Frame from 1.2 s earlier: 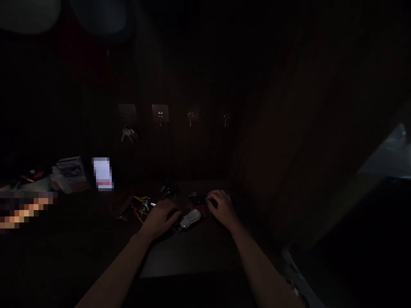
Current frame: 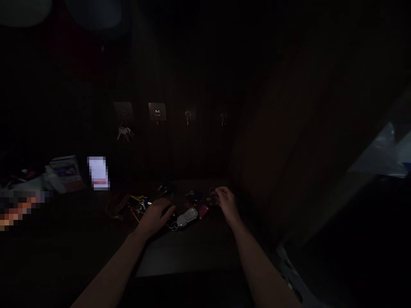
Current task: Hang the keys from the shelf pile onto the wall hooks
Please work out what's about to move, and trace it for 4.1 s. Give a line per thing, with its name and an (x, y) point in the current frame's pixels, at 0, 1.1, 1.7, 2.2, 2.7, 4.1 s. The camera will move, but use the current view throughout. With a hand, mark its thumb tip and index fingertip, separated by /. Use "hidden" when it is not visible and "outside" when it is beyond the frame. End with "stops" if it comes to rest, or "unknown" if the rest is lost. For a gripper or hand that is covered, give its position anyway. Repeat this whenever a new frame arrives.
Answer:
key set with red rectangular tag: (205, 207) (196, 188) (200, 195) (193, 195) (205, 175) (220, 141)
left hand: (175, 207)/(174, 211) (193, 200)/(194, 189) (197, 195)/(198, 198) (183, 191)/(185, 189) (182, 190)/(184, 184) (171, 189)/(172, 187)
right hand: (215, 187)/(216, 190) (199, 176)/(199, 181) (202, 183)/(200, 188) (199, 185)/(196, 184) (219, 162)/(219, 161) (221, 142)/(223, 138)

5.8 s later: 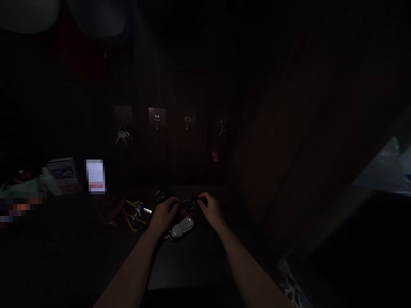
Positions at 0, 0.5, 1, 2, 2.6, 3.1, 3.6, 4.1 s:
key set with blue fob: (191, 203) (193, 198) (188, 200) (184, 203) (185, 201) (188, 203) (193, 203) (218, 177)
left hand: (178, 204)/(182, 201) (180, 203)/(183, 199) (181, 203)/(185, 203) (177, 196)/(178, 199) (181, 201)/(182, 192) (187, 208)/(189, 199) (176, 197)/(177, 192) (173, 200)/(175, 196)
right hand: (199, 200)/(197, 199) (198, 195)/(199, 194) (193, 198)/(195, 198) (187, 203)/(190, 207) (189, 201)/(189, 208) (188, 201)/(188, 200) (196, 195)/(197, 195) (220, 169)/(219, 169)

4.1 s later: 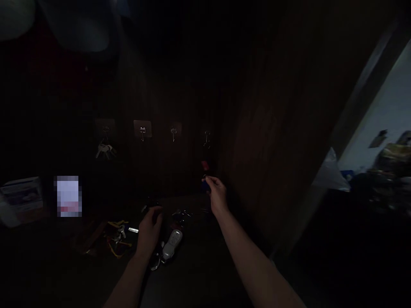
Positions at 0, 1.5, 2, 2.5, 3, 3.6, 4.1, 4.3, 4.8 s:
key set with blue fob: (205, 186) (207, 152) stops
left hand: (162, 215)/(163, 210) (163, 215)/(165, 212) (162, 216)/(166, 212) (163, 216)/(167, 213) (164, 217)/(168, 213) (168, 217)/(172, 209) (174, 218)/(176, 215) (171, 213)/(172, 216) (162, 207)/(175, 202)
right hand: (207, 178)/(207, 179) (206, 166)/(207, 163) (198, 195)/(198, 192) (192, 212)/(186, 210) (190, 215)/(189, 214) (187, 208)/(187, 207) (184, 207)/(185, 204) (186, 206)/(186, 203) (191, 202)/(193, 199)

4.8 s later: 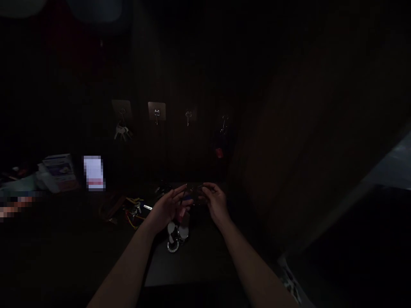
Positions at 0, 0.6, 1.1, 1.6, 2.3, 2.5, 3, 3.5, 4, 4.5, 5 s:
key set with dark red fob: (192, 196) (193, 195) (193, 195) (194, 196) (193, 194) (195, 194) (214, 172) (226, 145) (223, 139) (221, 146) (219, 156)
left hand: (174, 189)/(187, 186) (183, 197)/(185, 186) (187, 201)/(185, 187) (181, 195)/(182, 190) (181, 195)/(180, 188) (183, 197)/(183, 190) (184, 201)/(186, 199) stops
right hand: (203, 188)/(206, 185) (205, 188)/(207, 184) (204, 188)/(205, 185) (204, 188)/(206, 184) (204, 189)/(205, 185) (205, 187)/(206, 183) (219, 160)/(220, 159) (230, 129)/(230, 128) (226, 124)/(225, 124) (230, 130)/(225, 128) (223, 162)/(219, 159)

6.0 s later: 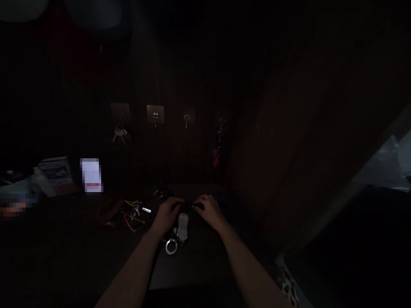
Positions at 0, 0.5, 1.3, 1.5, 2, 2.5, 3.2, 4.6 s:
dark key set with blue tag: (190, 206) (186, 202) (185, 199) (187, 197) (189, 196) (191, 198) (191, 199) (195, 194)
left hand: (180, 205)/(185, 203) (181, 203)/(185, 198) (183, 201)/(178, 204) (184, 201)/(183, 194) (182, 200)/(183, 191) (178, 200)/(182, 197) (187, 203)/(191, 199) (184, 200)/(183, 194)
right hand: (195, 207)/(192, 204) (191, 203)/(189, 203) (192, 195)/(192, 194) (195, 193)/(194, 192) (198, 190)/(199, 189) (197, 191)/(197, 190) (196, 192)/(197, 189) (204, 188)/(205, 184)

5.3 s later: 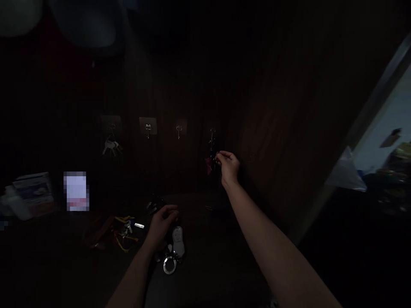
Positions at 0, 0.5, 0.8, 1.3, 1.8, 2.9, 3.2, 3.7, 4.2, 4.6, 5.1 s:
dark key set with blue tag: (216, 169) (214, 149) (213, 148) (210, 151) (211, 146) stops
black key bunch: (154, 205) (154, 205) (154, 205) (154, 205) (154, 205) (154, 205) (154, 205) (156, 207) (171, 209) stops
left hand: (180, 212)/(178, 208) (180, 212)/(178, 208) (179, 212)/(178, 208) (180, 212)/(178, 208) (179, 213)/(178, 209) (143, 207)/(141, 200) (149, 214)/(154, 204) (163, 205)/(157, 195) (177, 219)/(178, 207) (170, 222)/(173, 208) (168, 220)/(168, 212)
right hand: (218, 154)/(221, 153) (216, 137)/(216, 136) (215, 140)/(214, 138) (214, 143)/(213, 141) (217, 165)/(217, 162) (198, 209)/(193, 209) (198, 210)/(193, 210) (196, 210)/(191, 211) stops

